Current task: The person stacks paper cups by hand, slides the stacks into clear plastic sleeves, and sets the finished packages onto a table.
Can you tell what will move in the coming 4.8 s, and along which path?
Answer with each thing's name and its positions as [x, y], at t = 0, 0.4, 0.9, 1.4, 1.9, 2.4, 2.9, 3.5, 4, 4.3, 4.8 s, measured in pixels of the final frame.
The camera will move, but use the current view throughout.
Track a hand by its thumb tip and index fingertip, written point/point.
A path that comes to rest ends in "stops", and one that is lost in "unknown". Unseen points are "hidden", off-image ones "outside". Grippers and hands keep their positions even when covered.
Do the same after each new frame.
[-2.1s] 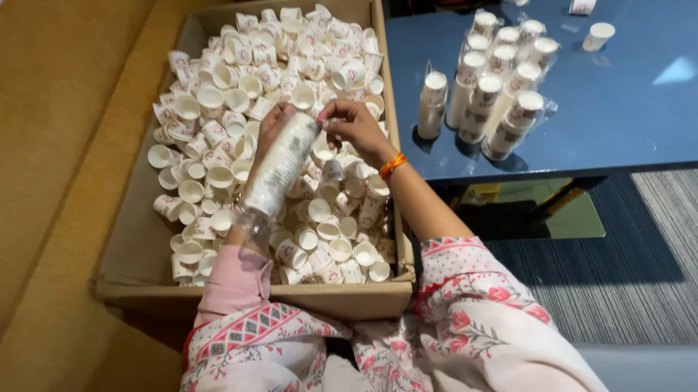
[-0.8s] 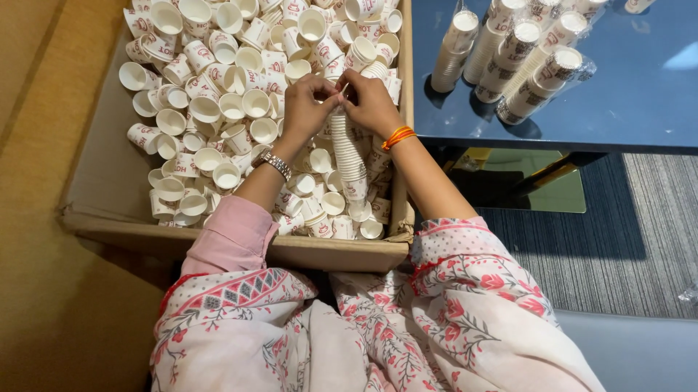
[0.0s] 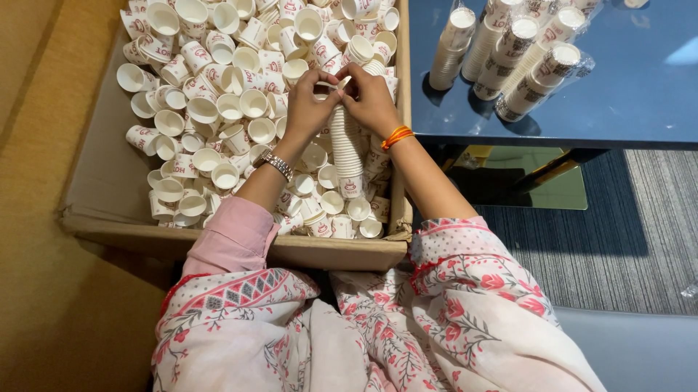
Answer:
sleeved stack of paper cups: [346, 144] [344, 141] [342, 137] [345, 135] [351, 130] [327, 129] [474, 75] [480, 47] [486, 51] [486, 51] [495, 40]
group of wrapped cup stacks: [513, 52] [513, 52] [513, 52] [513, 52] [513, 52] [513, 52] [513, 52] [513, 52] [513, 52] [547, 24] [559, 24]
left hand: [341, 91]/[332, 83] [350, 98]/[337, 69] [350, 105]/[348, 87] [344, 94]/[338, 95] [341, 83]/[335, 91] [321, 78]/[330, 86] [353, 87]/[361, 95] [359, 96]/[362, 99] [396, 94]/[378, 52] [496, 84]/[441, 1] [501, 79]/outside
right hand: [340, 95]/[338, 79] [349, 87]/[349, 67] [359, 85]/[353, 65] [345, 79]/[348, 71] [355, 89]/[345, 73] [342, 138]/[321, 82] [452, 104]/[477, 97] [452, 82]/[486, 77] [506, 103]/[601, 84] [496, 83]/[597, 55] [498, 82]/[602, 50]

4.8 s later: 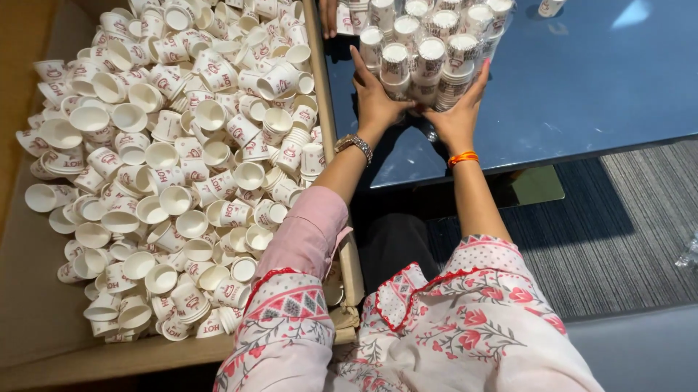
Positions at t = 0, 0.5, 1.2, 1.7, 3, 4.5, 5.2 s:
sleeved stack of paper cups: [395, 72] [393, 64] [344, 95] stops
group of wrapped cup stacks: [432, 52] [428, 62] [359, 95] stops
stack of paper cups: hidden hidden hidden hidden [243, 164] [226, 147] [232, 152]
left hand: [413, 103]/[348, 44] [410, 109]/[349, 56] [247, 147]/[232, 127] [251, 172]/[245, 161] [258, 171]/[233, 145] [247, 162]/[204, 131] [251, 167]/[213, 132]
right hand: [411, 106]/[490, 59] [418, 102]/[486, 65] [318, 99]/[322, 86] [273, 138]/[272, 102] [266, 128]/[264, 119] [241, 131]/[248, 134] [251, 126]/[260, 114]

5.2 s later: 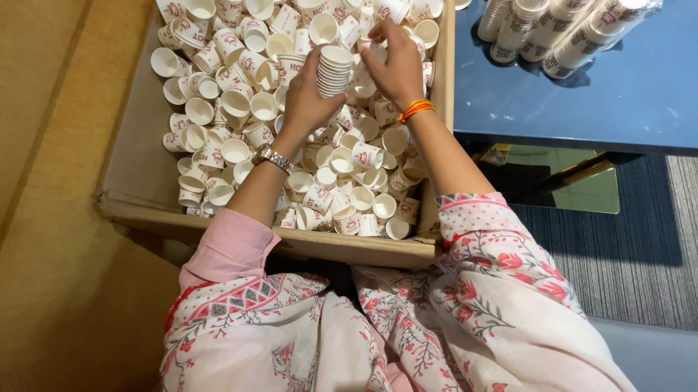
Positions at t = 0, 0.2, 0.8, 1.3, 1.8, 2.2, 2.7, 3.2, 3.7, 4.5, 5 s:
stack of paper cups: [334, 72] [340, 79] [339, 86] [343, 90] [311, 62] [300, 70] [315, 77] [320, 83] [328, 78] [327, 79] [340, 100]
white paper cup: [376, 50] [378, 43] [342, 62] hidden hidden hidden hidden hidden hidden hidden hidden
white paper cup: hidden hidden hidden hidden hidden hidden hidden hidden hidden [387, 43] [370, 42]
left hand: [347, 94]/[321, 44] [346, 102]/[332, 50] [350, 107]/[328, 37] [347, 116]/[334, 60] [338, 78]/[300, 42] [317, 51]/[302, 44] [334, 68]/[319, 56] [338, 80]/[316, 46] [343, 70]/[332, 51] [324, 52]/[330, 58] [348, 80]/[353, 78]
right hand: [362, 48]/[375, 36] [360, 35]/[373, 23] [349, 47]/[349, 44] [342, 65]/[340, 56] [352, 48]/[341, 40] [359, 106]/[345, 92] [338, 126]/[330, 101] [376, 29]/[395, 20] [369, 40]/[354, 37] [382, 49]/[388, 26] [363, 48]/[364, 24]

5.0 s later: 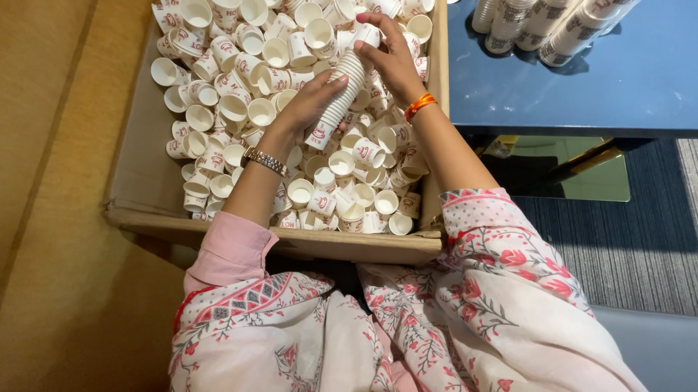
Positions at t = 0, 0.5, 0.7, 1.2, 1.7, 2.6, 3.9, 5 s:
stack of paper cups: [337, 98] [340, 90] [346, 103] [353, 114] [364, 75] [519, 60] [628, 56] [628, 56]
white paper cup: [365, 38] [377, 24] hidden hidden hidden hidden hidden hidden
left hand: [344, 77]/[350, 75] [342, 73]/[346, 64] [350, 83]/[356, 76] [358, 92]/[364, 105] [285, 35]/[332, 46] [386, 154]/[392, 110] [374, 231]/[386, 224] [380, 200]/[383, 194]
right hand: [358, 44]/[358, 20] [382, 26]/[387, 6] [381, 36]/[361, 32] [367, 60]/[361, 77] [376, 121]/[359, 94] [484, 101]/[525, 78] [402, 195]/[405, 200] [404, 190]/[405, 177]

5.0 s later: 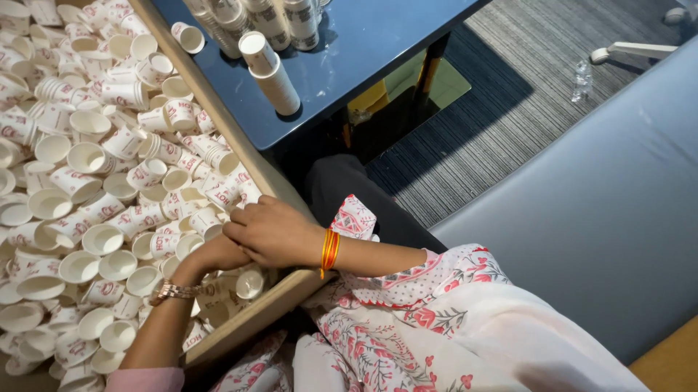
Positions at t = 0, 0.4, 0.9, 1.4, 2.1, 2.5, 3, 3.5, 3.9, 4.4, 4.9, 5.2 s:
stack of paper cups: [270, 74] [270, 74] [270, 74] [270, 74] [270, 74] [270, 74] [270, 74] [270, 74] [270, 74] [270, 74] [240, 92] [314, 147]
clear plastic sleeve: hidden [176, 276] [260, 155] [294, 136] [272, 108] [270, 116] [323, 158] [312, 119] [261, 15] [246, 40] [265, 56] [349, 133]
left hand: [260, 254]/[262, 244] [125, 267]/[112, 282] [225, 144]/[211, 119] [239, 84]/[253, 91] [204, 77]/[215, 78] [204, 74]/[219, 83] [286, 93]/[301, 127] [240, 84]/[253, 92] [250, 85]/[236, 55] [263, 100]/[235, 58] [271, 117]/[278, 106] [265, 100]/[274, 96]
right hand: [248, 249]/[241, 237] [224, 274]/[195, 219] [282, 163]/[278, 161] [331, 165]/[340, 166] [343, 134]/[345, 128] [349, 151]/[349, 151] [302, 99]/[297, 97] [304, 70]/[313, 77] [263, 32]/[263, 27] [278, 47]/[258, 31] [299, 90]/[289, 81] [309, 117]/[314, 99]

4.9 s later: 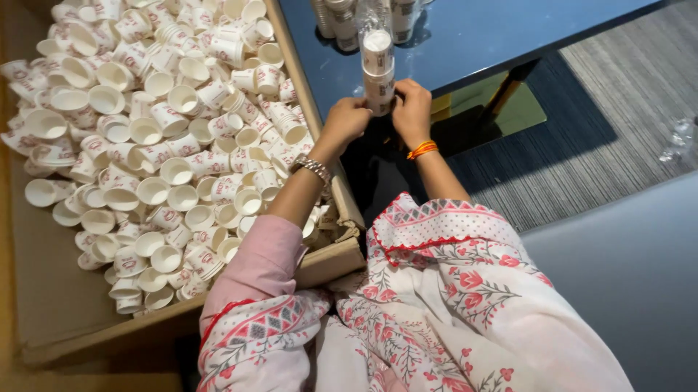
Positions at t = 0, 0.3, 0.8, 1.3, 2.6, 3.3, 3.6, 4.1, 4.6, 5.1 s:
stack of paper cups: [378, 73] [428, 131] [445, 170] [422, 189] [433, 204] [420, 186] [427, 182] [405, 175] [394, 150] [403, 41]
clear plastic sleeve: [377, 57] [434, 142] [432, 183] [394, 203] [411, 210] [388, 191] [401, 181] [402, 178] [403, 146] [412, 32]
left hand: [366, 111]/[373, 104] [372, 93]/[379, 91] [389, 116]/[391, 103] [400, 140]/[409, 130] [407, 142]/[420, 127] [402, 134]/[399, 136] [415, 128]/[408, 99] [424, 138]/[406, 121] [389, 97]/[392, 114] [335, 99]/[331, 84]
right hand: [397, 93]/[391, 84] [400, 119]/[409, 104] [412, 126]/[411, 119] [419, 150]/[420, 150] [426, 145]/[415, 142] [412, 155]/[408, 150] [427, 137]/[430, 129] [429, 129]/[422, 126] [376, 137]/[392, 109] [395, 68]/[418, 52]

